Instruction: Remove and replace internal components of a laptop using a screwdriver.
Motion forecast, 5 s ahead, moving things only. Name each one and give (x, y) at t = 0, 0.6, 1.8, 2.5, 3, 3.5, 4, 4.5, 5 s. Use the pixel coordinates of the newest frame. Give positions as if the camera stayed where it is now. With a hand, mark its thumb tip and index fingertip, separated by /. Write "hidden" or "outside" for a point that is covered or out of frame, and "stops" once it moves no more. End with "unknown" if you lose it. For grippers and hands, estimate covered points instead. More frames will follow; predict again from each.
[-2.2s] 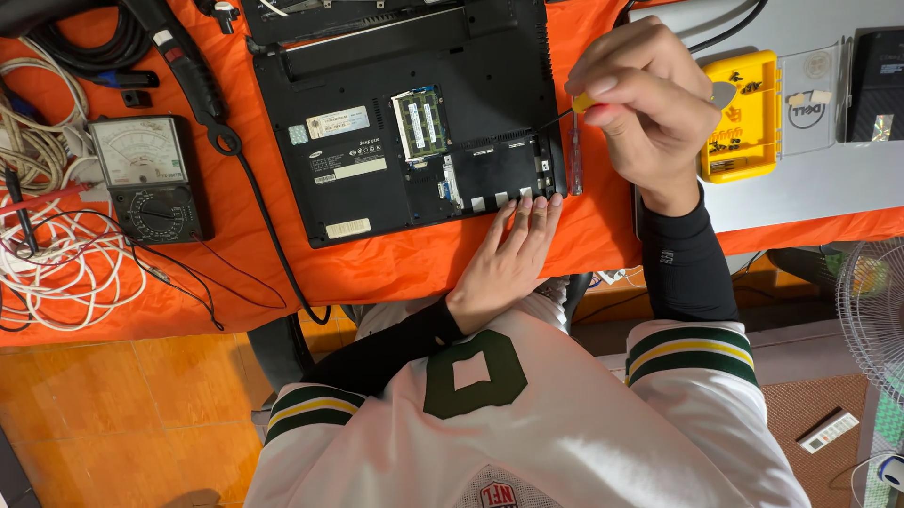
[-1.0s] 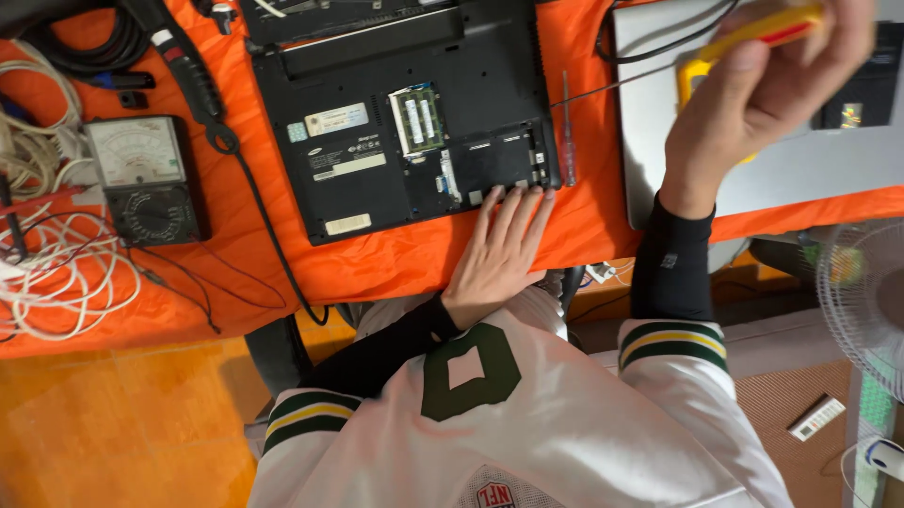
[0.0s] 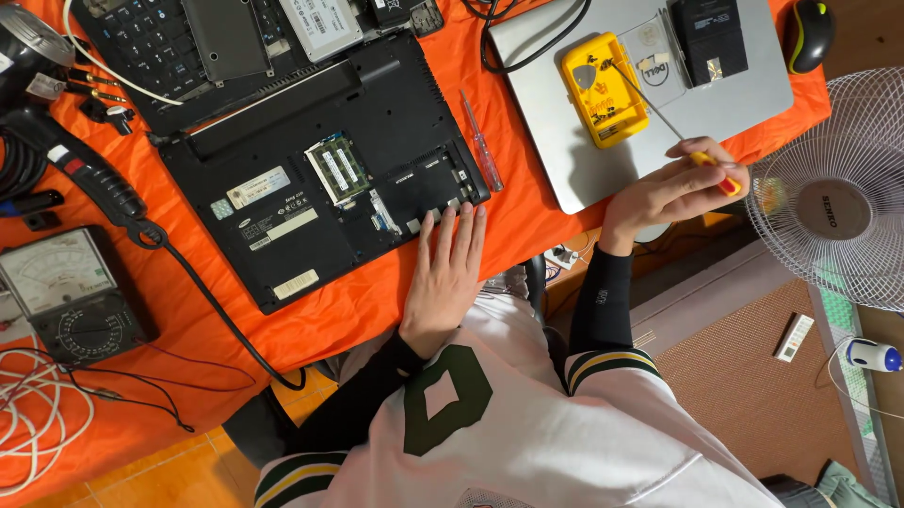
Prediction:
yellow and red screwdriver: (694, 155) (692, 147) (708, 149) (666, 174) (624, 169) (613, 164) (616, 165) (612, 176) (557, 184)
left hand: (478, 270)/(478, 212) (476, 255)/(481, 208) stops
right hand: (721, 174)/(713, 161) (720, 162)/(709, 154) (739, 163)/(730, 152) (705, 180)/(696, 162) (659, 161)/(643, 162) (647, 154)/(631, 160) (653, 156)/(635, 160) (648, 175)/(640, 165) (534, 200)/(551, 173)

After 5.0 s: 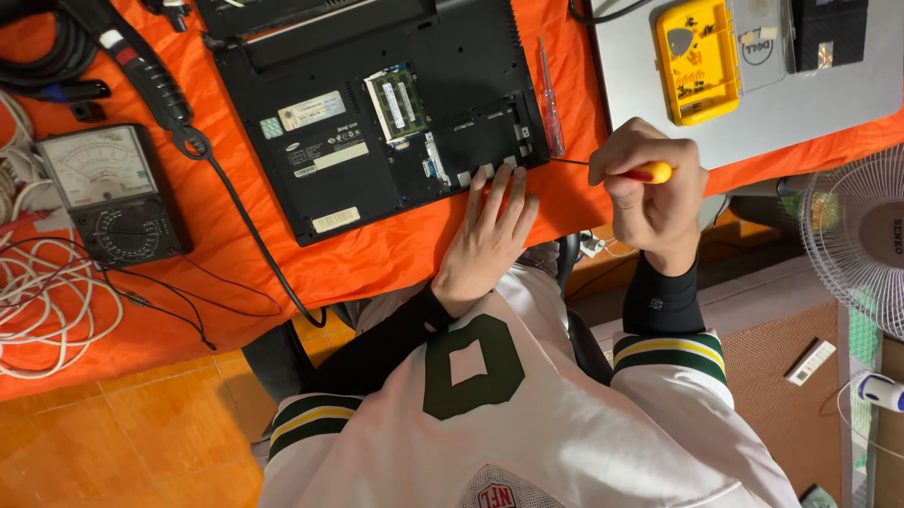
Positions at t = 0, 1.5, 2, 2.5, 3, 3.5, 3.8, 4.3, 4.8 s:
left hand: (516, 225)/(524, 190) (519, 238)/(521, 204) (515, 240)/(518, 205) (531, 250)/(525, 204) (520, 238)/(526, 197) stops
right hand: (606, 184)/(631, 158) (650, 167)/(666, 142) (650, 164)/(670, 144) (660, 172)/(689, 146) (641, 179)/(675, 158) (629, 185)/(667, 165) (651, 180)/(676, 151) (625, 193)/(657, 160) (638, 179)/(662, 151)

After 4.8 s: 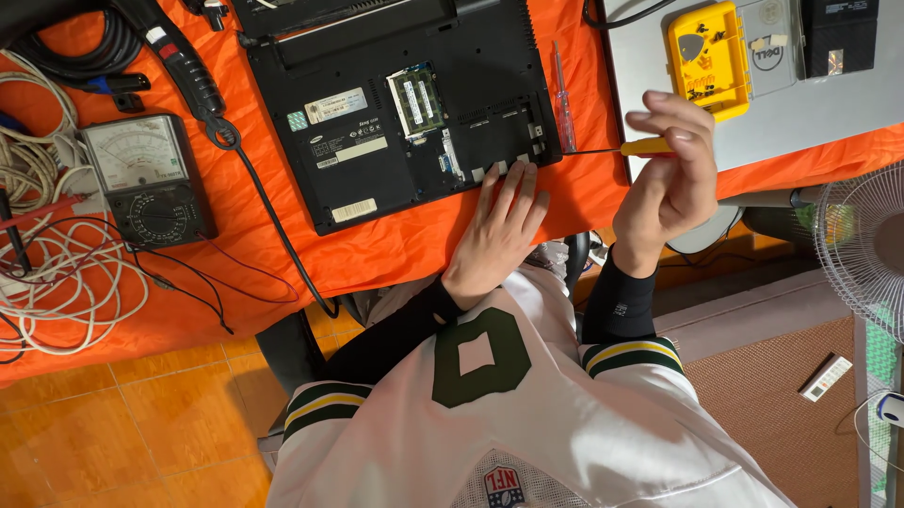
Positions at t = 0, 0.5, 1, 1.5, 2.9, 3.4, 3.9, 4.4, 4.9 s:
yellow and red screwdriver: (629, 148) (625, 154) (620, 152) (624, 150) (623, 146) (625, 165) (629, 176) (628, 163) (629, 176)
right hand: (646, 157)/(670, 128) (634, 151)/(663, 127) (611, 165)/(649, 136) (623, 167)/(657, 134) (637, 160)/(654, 134) (650, 194)/(665, 165) (622, 222)/(651, 195) (660, 199)/(667, 170) (639, 198)/(654, 182)

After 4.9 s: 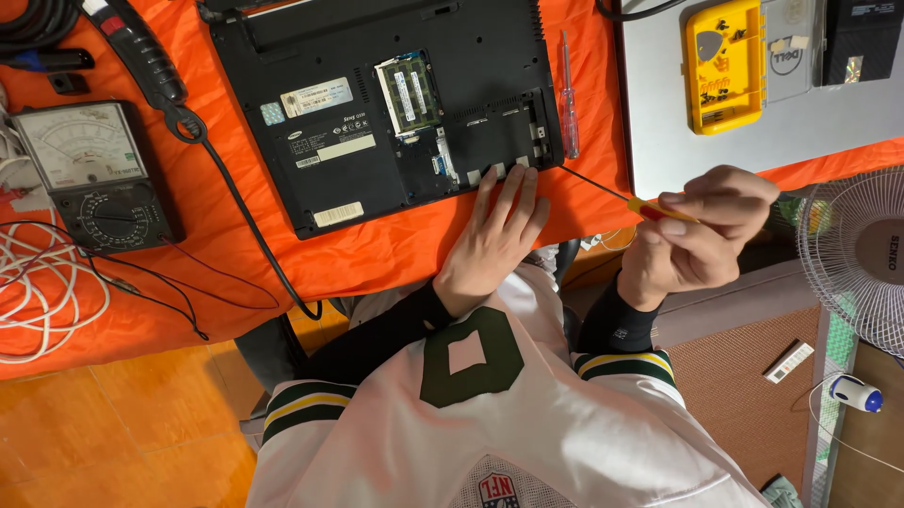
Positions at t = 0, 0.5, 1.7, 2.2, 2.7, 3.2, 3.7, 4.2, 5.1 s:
yellow and red screwdriver: (637, 206) (630, 200) (631, 203) (633, 196) (633, 182) (632, 174) (629, 183) (633, 174) (650, 158)
right hand: (646, 232)/(663, 215) (645, 231)/(662, 206) (617, 232)/(644, 210) (624, 241)/(650, 200) (632, 182)/(656, 170) (627, 169)/(653, 165) (625, 182)/(654, 168) (616, 172)/(657, 163) (652, 150)/(680, 136)

